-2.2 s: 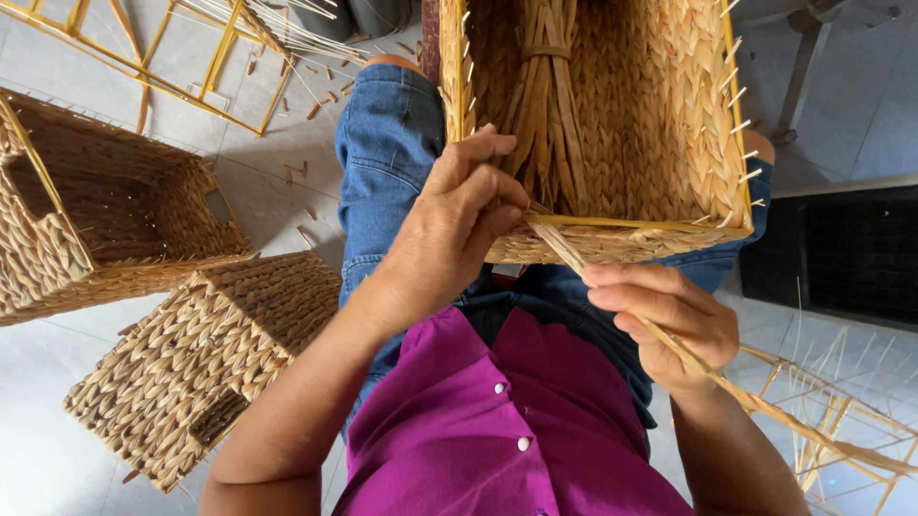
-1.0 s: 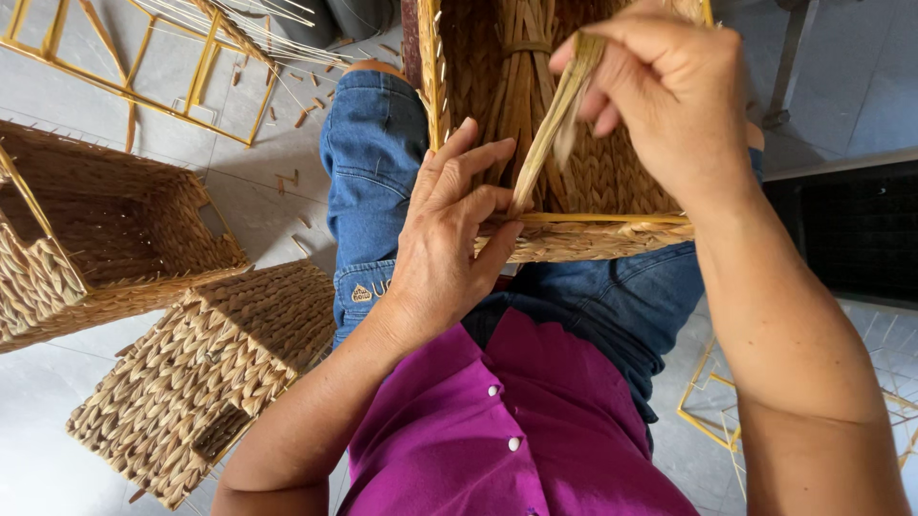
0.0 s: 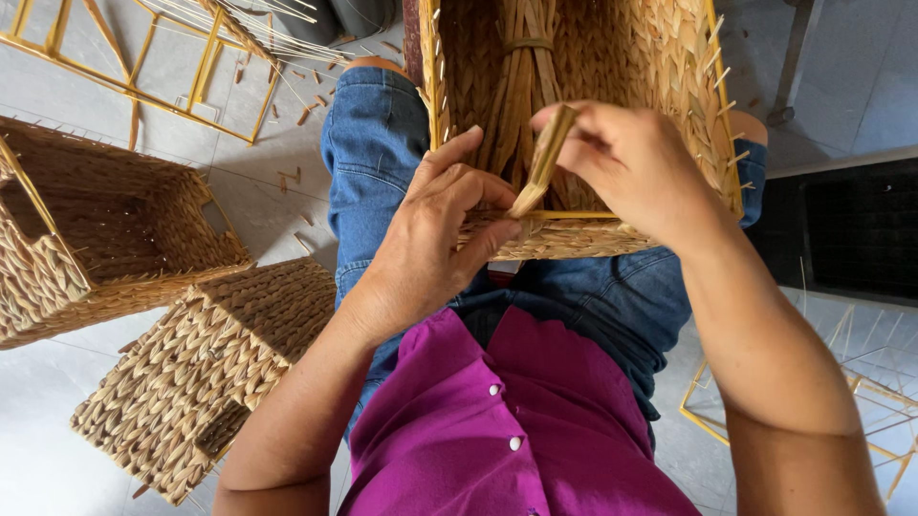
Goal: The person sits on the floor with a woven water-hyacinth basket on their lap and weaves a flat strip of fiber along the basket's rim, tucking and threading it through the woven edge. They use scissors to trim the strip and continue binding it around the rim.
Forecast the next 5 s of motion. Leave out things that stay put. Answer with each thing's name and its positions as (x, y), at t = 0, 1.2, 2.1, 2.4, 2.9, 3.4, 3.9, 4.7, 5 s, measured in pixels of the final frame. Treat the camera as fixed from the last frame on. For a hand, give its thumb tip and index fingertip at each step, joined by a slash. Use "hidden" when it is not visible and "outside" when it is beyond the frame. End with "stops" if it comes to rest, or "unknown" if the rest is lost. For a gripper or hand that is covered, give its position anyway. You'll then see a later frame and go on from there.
woven basket with yellow wire rim: (577, 103) (579, 101) (572, 110) (576, 103) (578, 105) (575, 105) (574, 105) (555, 70) (540, 108)
long flat fiber strip: (554, 136) (668, 356) (595, 98) (564, 126) (541, 158) (549, 225) (558, 283) (669, 183) (618, 256)
left hand: (508, 232)/(503, 206) (513, 229)/(523, 208) (516, 227)/(512, 217) (517, 226)/(510, 206) (526, 236)/(522, 197) (532, 204)/(515, 198) (530, 208)/(520, 187) (546, 245)/(549, 228) (525, 285)/(525, 269)
right hand: (552, 143)/(544, 126) (587, 304)/(581, 282) (618, 59)/(591, 62) (556, 107)/(540, 108) (539, 152)/(536, 162) (543, 264)/(556, 261) (562, 279)/(555, 266) (720, 128)/(699, 114) outside

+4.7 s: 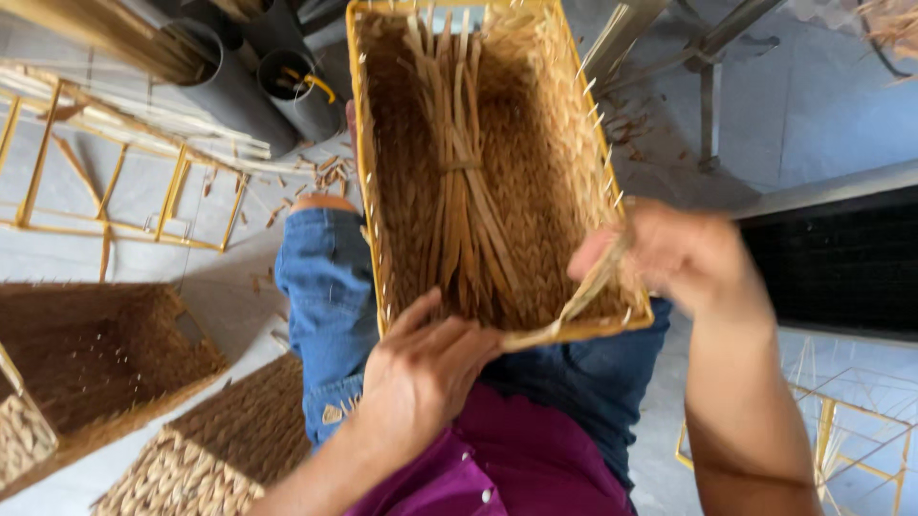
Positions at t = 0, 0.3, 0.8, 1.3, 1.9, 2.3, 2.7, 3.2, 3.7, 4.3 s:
woven basket with yellow wire rim: (488, 179) (483, 205) (486, 214) (492, 188) (514, 219) (512, 214) (512, 212) (496, 184) (485, 203) (490, 198)
long flat fiber strip: (600, 275) (574, 334) (605, 343) (632, 348) (590, 391) (579, 393) (579, 392) (573, 397) (502, 395) hidden
metal scissors: hidden outside outside (660, 30) (662, 331) (637, 343) (613, 340) (596, 347) (639, 12) outside
left hand: (493, 355)/(492, 341) (485, 386)/(482, 370) (475, 350)/(478, 331) (445, 366)/(466, 340) (444, 342)/(443, 334) (456, 346)/(444, 331) (458, 349)/(444, 326) (447, 330)/(441, 313) (323, 278)/(318, 256) (356, 276)/(357, 252)
right hand: (624, 241)/(605, 230) outside outside (621, 40)/(620, 38) (733, 376)/(674, 306) (704, 382)/(640, 316) (674, 376)/(612, 315) (659, 362)/(605, 322) (625, 12)/outside outside

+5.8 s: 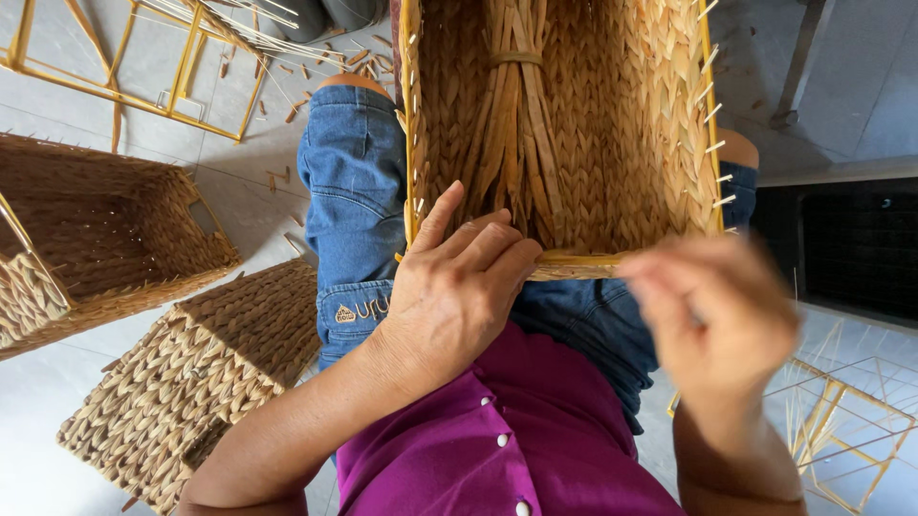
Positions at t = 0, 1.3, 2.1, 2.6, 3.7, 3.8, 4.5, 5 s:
long flat fiber strip: (595, 264) (584, 225) (633, 263) (589, 270) (605, 268) (592, 274) (623, 272) (610, 263)
left hand: (520, 270)/(531, 246) (540, 272)/(563, 241) (545, 291)/(595, 265) (566, 274)/(568, 263) (587, 275)/(590, 262) (584, 274)/(577, 269) (564, 276)/(600, 254) (588, 268)/(603, 254)
right hand: (610, 259)/(615, 248) (672, 273)/(628, 267) (696, 270)/(670, 279) (615, 294)/(614, 269) (657, 281)/(635, 271) (624, 296)/(618, 276) (668, 279)/(641, 289) (656, 284)/(632, 270)

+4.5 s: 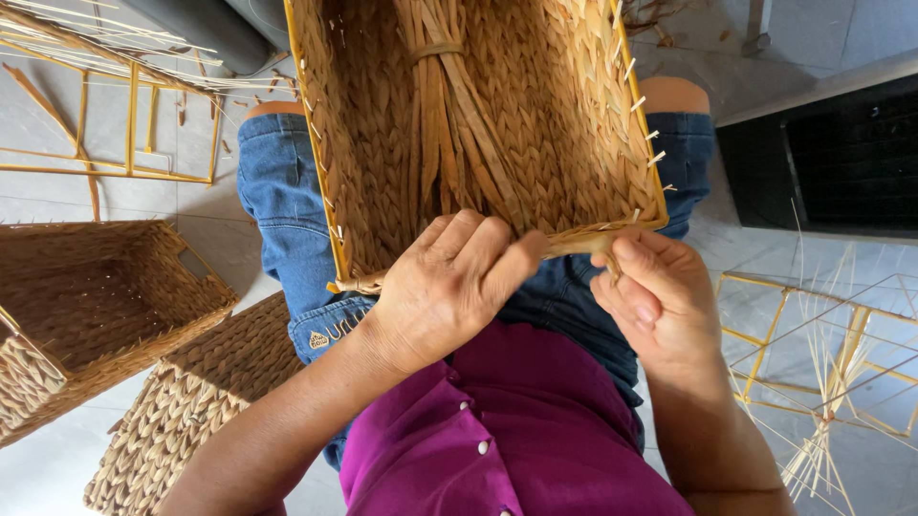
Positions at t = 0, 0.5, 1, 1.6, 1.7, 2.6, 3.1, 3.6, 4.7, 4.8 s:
long flat fiber strip: (588, 245) (575, 238) (541, 279) (601, 213) (599, 196) (577, 216) (560, 230) (561, 236) stops
left hand: (514, 264)/(543, 235) (537, 251)/(548, 234) (543, 255)/(543, 261) (574, 240)/(565, 227) (571, 230)/(562, 224) (568, 256)/(551, 229) (570, 251)/(550, 210) (567, 252)/(560, 210) (562, 253)/(547, 225) (561, 252)/(549, 224)
right hand: (630, 244)/(605, 260) (618, 252)/(594, 242) (550, 293)/(551, 264) (648, 235)/(624, 226) (654, 223)/(644, 201) (587, 210)/(589, 194) (574, 224)/(579, 216) (581, 230)/(582, 215) (585, 233)/(591, 223) (585, 233)/(591, 222)

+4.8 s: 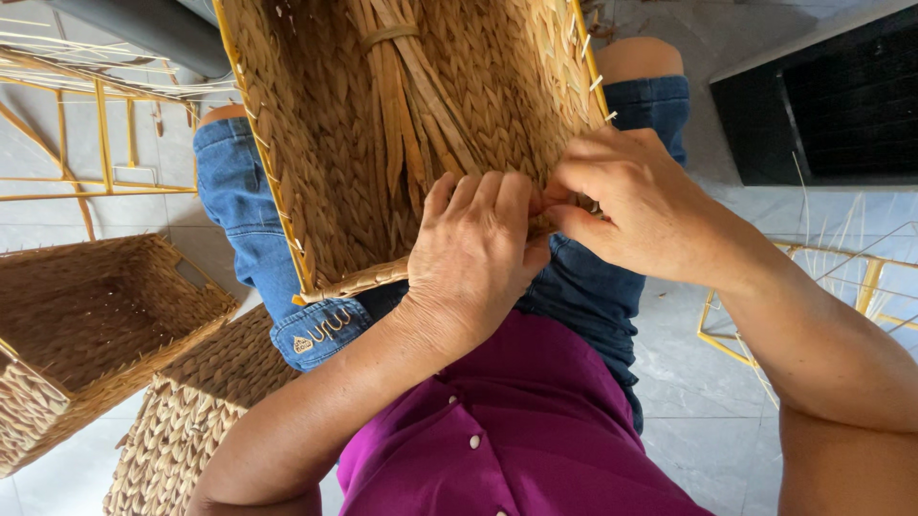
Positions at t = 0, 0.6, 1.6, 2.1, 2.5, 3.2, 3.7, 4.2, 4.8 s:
woven basket with yellow wire rim: (420, 103) (423, 101) (423, 101) (421, 98) (422, 98) (415, 90) (391, 107) (384, 112) (388, 121)
long flat fiber strip: (539, 219) (559, 221) (550, 228) (559, 235) (552, 230) (561, 219) hidden hidden hidden
left hand: (536, 236)/(520, 209) (545, 211)/(544, 204) (551, 206)/(557, 194) (533, 229)/(537, 209) (525, 246)/(536, 219) (539, 233)/(536, 221) (507, 297)/(514, 276) (515, 293)/(508, 285) (534, 293)/(526, 280)
right hand: (559, 215)/(565, 203) (576, 231)/(591, 221) (550, 229)/(570, 231) (585, 245)/(597, 239) (558, 233)/(575, 231) (545, 235)/(556, 200) (533, 268)/(532, 254) (460, 184)/(443, 172) (438, 189)/(438, 174)

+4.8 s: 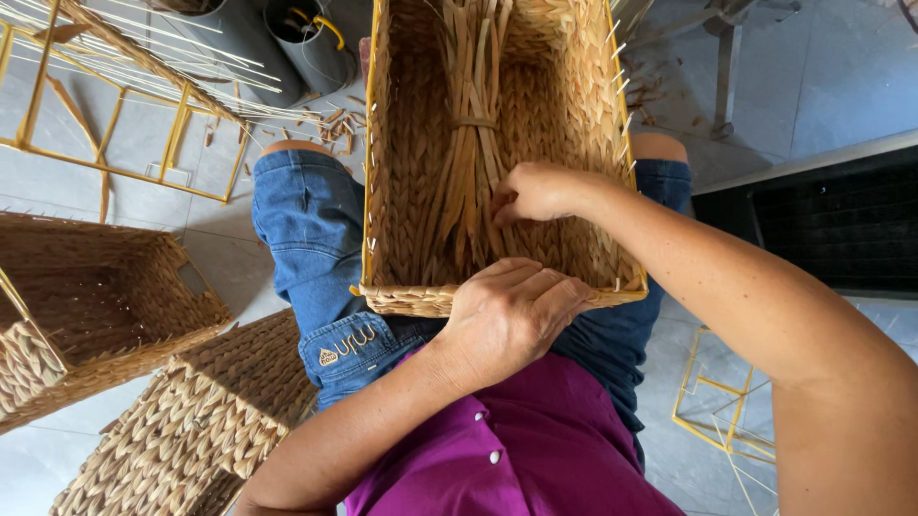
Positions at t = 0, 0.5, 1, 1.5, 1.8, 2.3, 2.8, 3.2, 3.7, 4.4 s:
tied bundle of fiber strips: (472, 135) (472, 135) (509, 135) (497, 121) (462, 141) stops
pale flat fiber strip: hidden (502, 183) (556, 220) (588, 259) (677, 242) (570, 326) (693, 336) (657, 295) (664, 299) (630, 281)
left hand: (584, 308)/(579, 295) (590, 307)/(583, 291) (590, 308)/(585, 288) (497, 154)/(507, 154) (480, 120)/(481, 110) (621, 362)/(630, 360) (593, 343)/(593, 322) (555, 278)/(571, 268) (572, 281)/(572, 271) (569, 272)/(557, 270)
right hand: (485, 225)/(483, 214) (498, 201)/(502, 197) (559, 230)/(540, 217) (592, 267)/(590, 257) (734, 374)/(739, 361) (653, 442)/(636, 422) (686, 310)/(672, 298) (657, 291)/(658, 275) (639, 289)/(649, 275) (609, 292)/(636, 267)

